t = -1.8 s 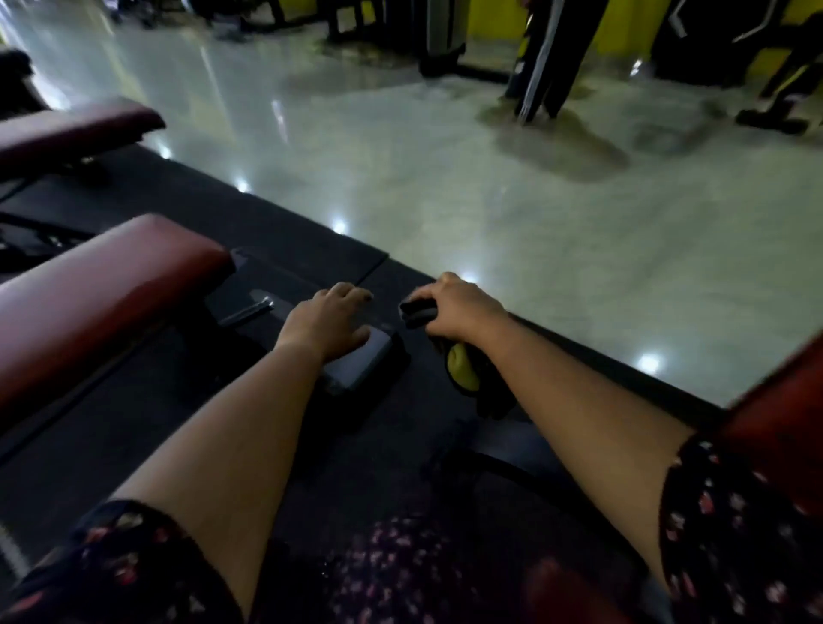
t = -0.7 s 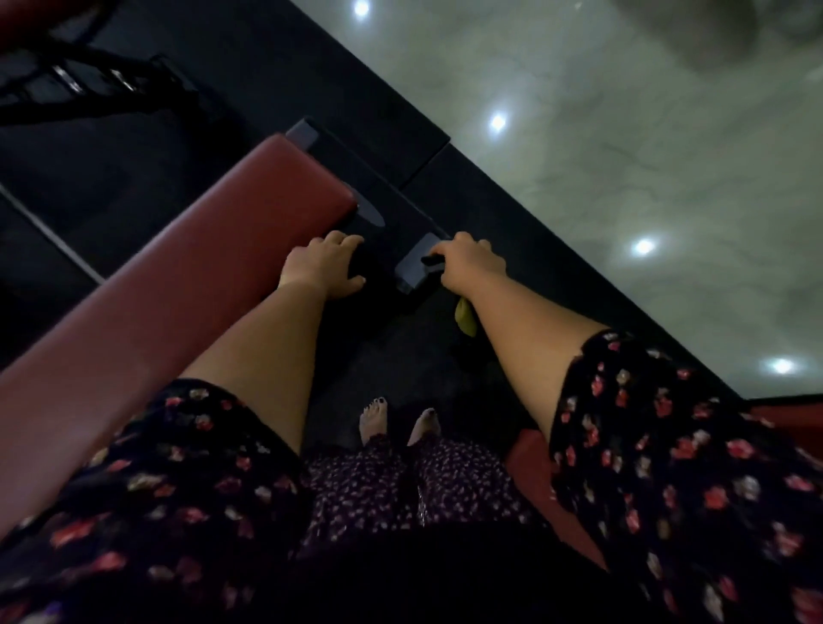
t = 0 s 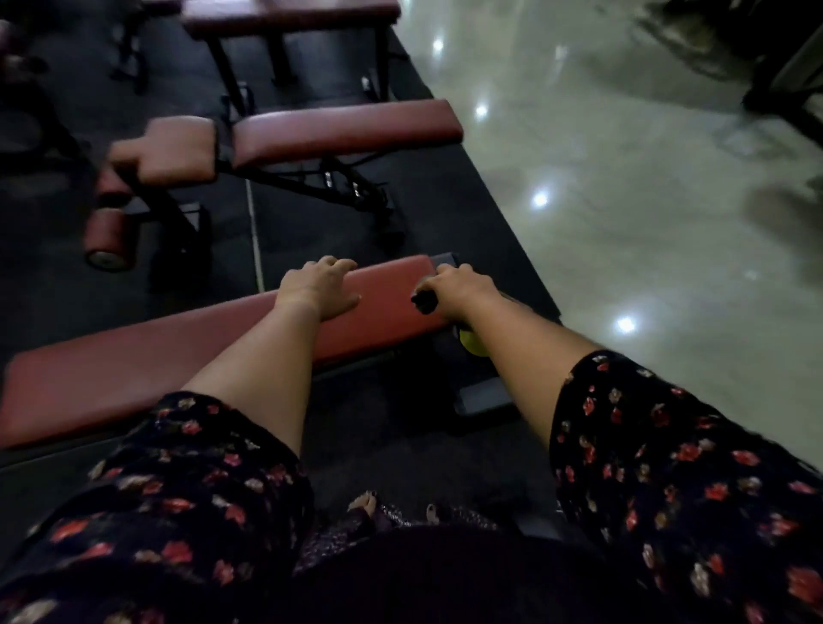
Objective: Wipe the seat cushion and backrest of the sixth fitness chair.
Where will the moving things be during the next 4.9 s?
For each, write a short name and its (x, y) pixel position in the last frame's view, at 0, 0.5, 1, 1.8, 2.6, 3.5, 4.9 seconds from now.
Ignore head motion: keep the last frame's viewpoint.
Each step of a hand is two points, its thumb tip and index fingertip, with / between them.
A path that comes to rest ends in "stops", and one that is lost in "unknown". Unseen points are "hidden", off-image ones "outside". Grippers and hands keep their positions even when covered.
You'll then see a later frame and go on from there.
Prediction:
grey and yellow cleaning cloth: (457, 325) (332, 315) (149, 431) outside outside outside hidden
left hand: (358, 296)/(353, 262) (219, 370)/(193, 336) outside outside outside unknown
right hand: (437, 301)/(414, 289) (322, 300)/(288, 304) (90, 444)/(50, 464) outside outside unknown

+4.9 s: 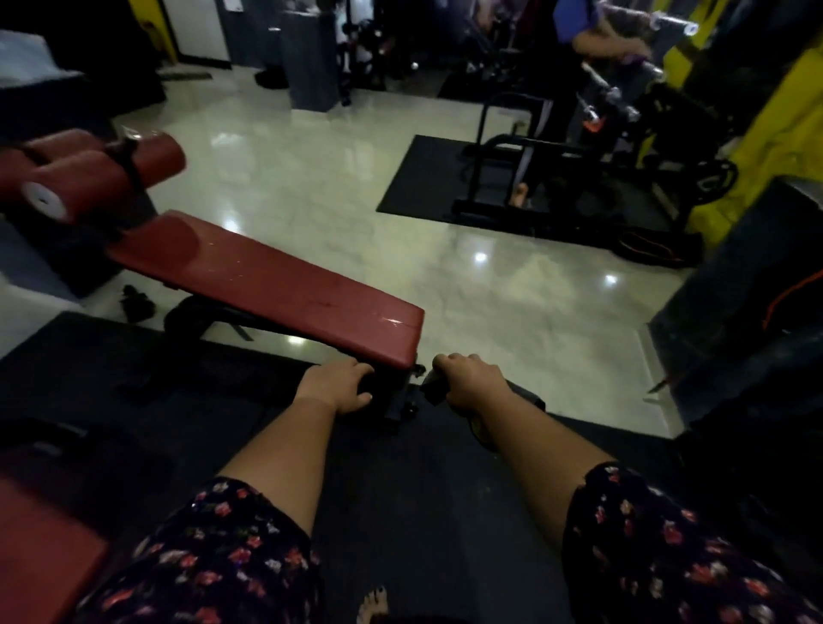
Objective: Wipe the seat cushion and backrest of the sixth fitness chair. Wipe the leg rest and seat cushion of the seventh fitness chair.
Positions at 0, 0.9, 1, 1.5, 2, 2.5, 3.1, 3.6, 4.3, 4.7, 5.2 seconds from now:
grey and yellow cleaning cloth: (465, 409) (301, 250) (291, 240) (193, 246) (58, 234) outside outside outside outside outside outside
left hand: (371, 395)/(373, 366) (226, 261)/(213, 247) (217, 257)/(203, 245) (116, 275)/(98, 268) outside outside outside outside outside outside outside
right hand: (452, 385)/(440, 367) (285, 237)/(270, 229) (275, 229)/(262, 222) (167, 239)/(148, 237) (30, 231)/(10, 228) outside outside outside outside outside outside

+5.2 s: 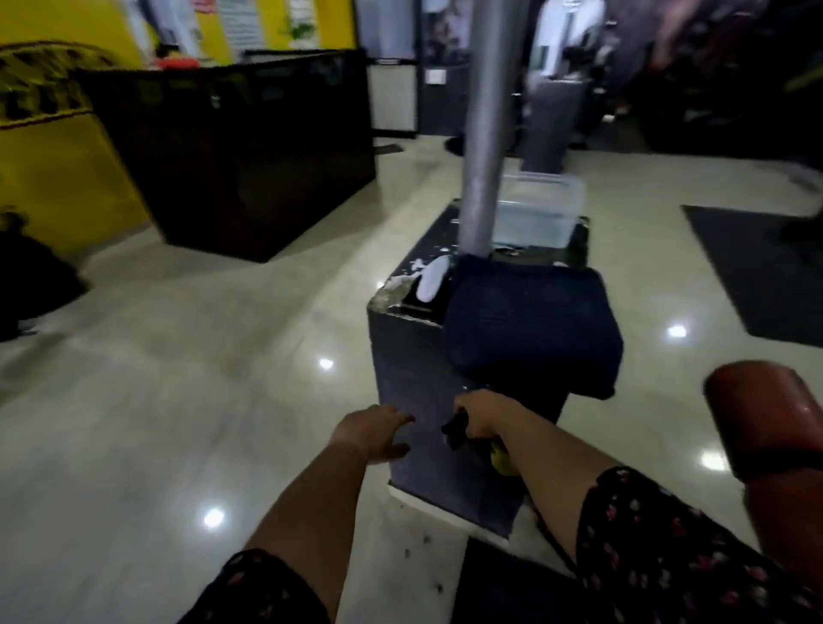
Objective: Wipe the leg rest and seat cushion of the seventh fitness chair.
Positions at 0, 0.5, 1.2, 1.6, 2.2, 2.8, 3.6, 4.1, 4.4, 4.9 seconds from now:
grey and yellow cleaning cloth: (481, 443) (665, 500) outside outside outside outside outside outside outside outside
left hand: (406, 445)/(412, 412) (588, 454)/(608, 430) (796, 455)/(822, 446) outside outside outside outside outside (808, 457)/outside (810, 458)/outside
right hand: (458, 436)/(459, 423) (675, 468)/(672, 447) outside outside outside outside outside outside outside outside

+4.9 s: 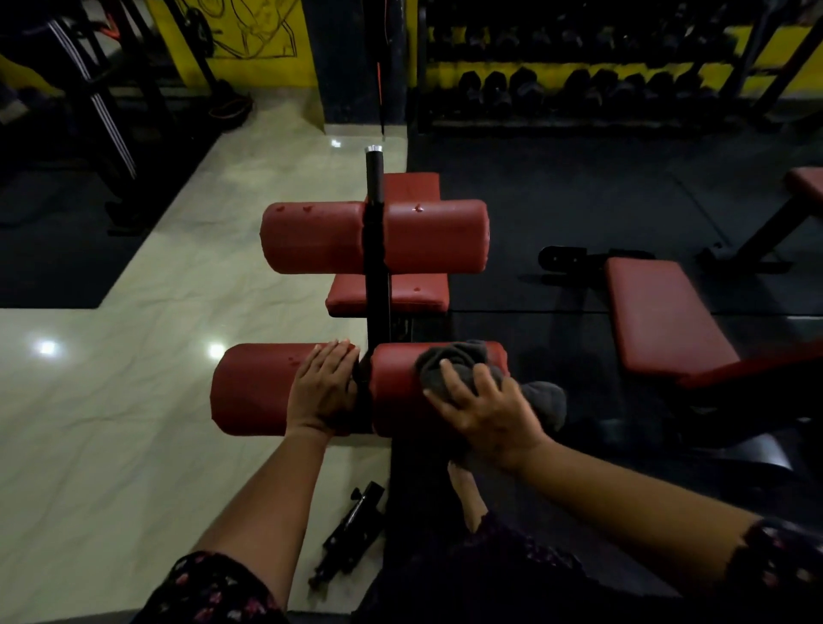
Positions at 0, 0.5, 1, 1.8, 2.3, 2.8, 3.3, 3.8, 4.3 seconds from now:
grey and yellow cleaning cloth: (473, 371) (455, 380) (509, 406) (491, 431) (420, 436) (532, 416) (513, 367) (521, 455) (519, 373)
left hand: (349, 376)/(349, 358) (348, 376)/(350, 357) (347, 378)/(342, 352) (339, 398)/(336, 361) (342, 392)/(337, 363) (380, 387)/(370, 352) (444, 378)/(437, 346) stops
right hand: (470, 408)/(443, 385) (425, 428)/(407, 401) (500, 431)/(473, 414) (339, 349)/(358, 329) (399, 479)/(384, 467) (542, 456)/(527, 417) (508, 363)/(492, 323) (522, 484)/(521, 423) (525, 384)/(502, 342)

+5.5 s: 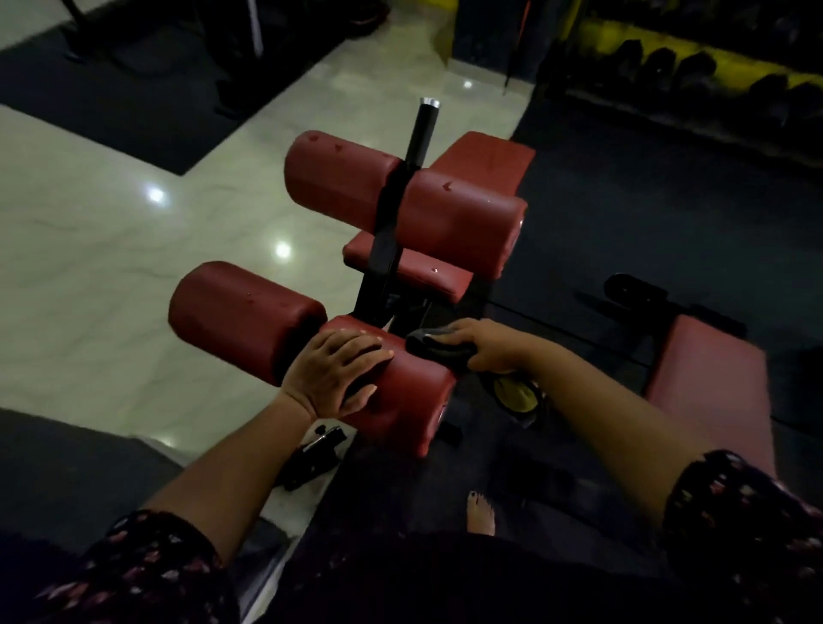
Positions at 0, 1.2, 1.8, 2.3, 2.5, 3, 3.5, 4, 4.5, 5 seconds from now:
grey and yellow cleaning cloth: (476, 363) (355, 320) (398, 325) (329, 294) (318, 303) (258, 279) (280, 280) (254, 277) (207, 255) (212, 252)
left hand: (372, 380)/(385, 343) (381, 353)/(323, 351) (331, 337)/(273, 345) (330, 334)/(270, 343) (331, 334)/(269, 341) (331, 334)/(270, 338) (355, 326)/(312, 315) (361, 334)/(322, 319) (344, 339)/(288, 386) (389, 342)/(345, 321)
right hand: (474, 362)/(429, 338) (364, 308)/(312, 316) (401, 323)/(364, 309) (338, 295)/(299, 285) (348, 310)/(299, 295) (265, 274)/(212, 269) (287, 281)/(242, 283) (275, 290)/(231, 311) (213, 273)/(173, 292) (236, 258)/(210, 297)

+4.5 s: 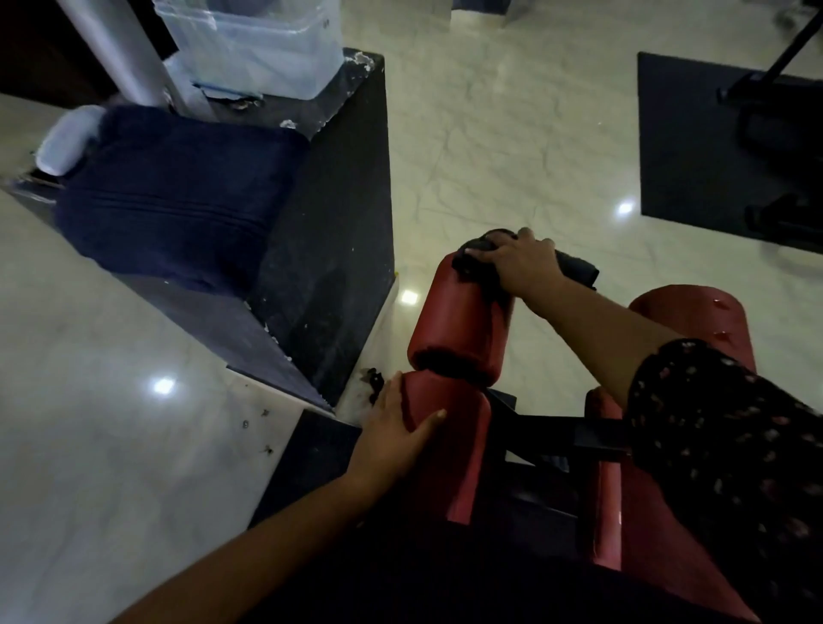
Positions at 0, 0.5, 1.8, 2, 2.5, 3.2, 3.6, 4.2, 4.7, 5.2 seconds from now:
grey and yellow cleaning cloth: (508, 260) (509, 262) (489, 333) (516, 348) (578, 322) (485, 238) (519, 315) (507, 406) (521, 504) outside
left hand: (446, 410)/(401, 367) (457, 464)/(474, 407) (428, 413)/(420, 369) (430, 412)/(411, 363) (482, 362)/(468, 299) (478, 370)/(484, 325) (476, 368)/(485, 325) (477, 358)/(486, 332) (490, 411)/(530, 361) (650, 510)/(709, 457)
right hand: (492, 271)/(464, 250) (515, 283)/(465, 277) (492, 376)/(454, 356) (498, 392)/(465, 363) (579, 316)/(575, 269) (450, 251)/(439, 243) (521, 309)/(520, 274) (507, 430)/(501, 376) (520, 538)/(529, 466) outside

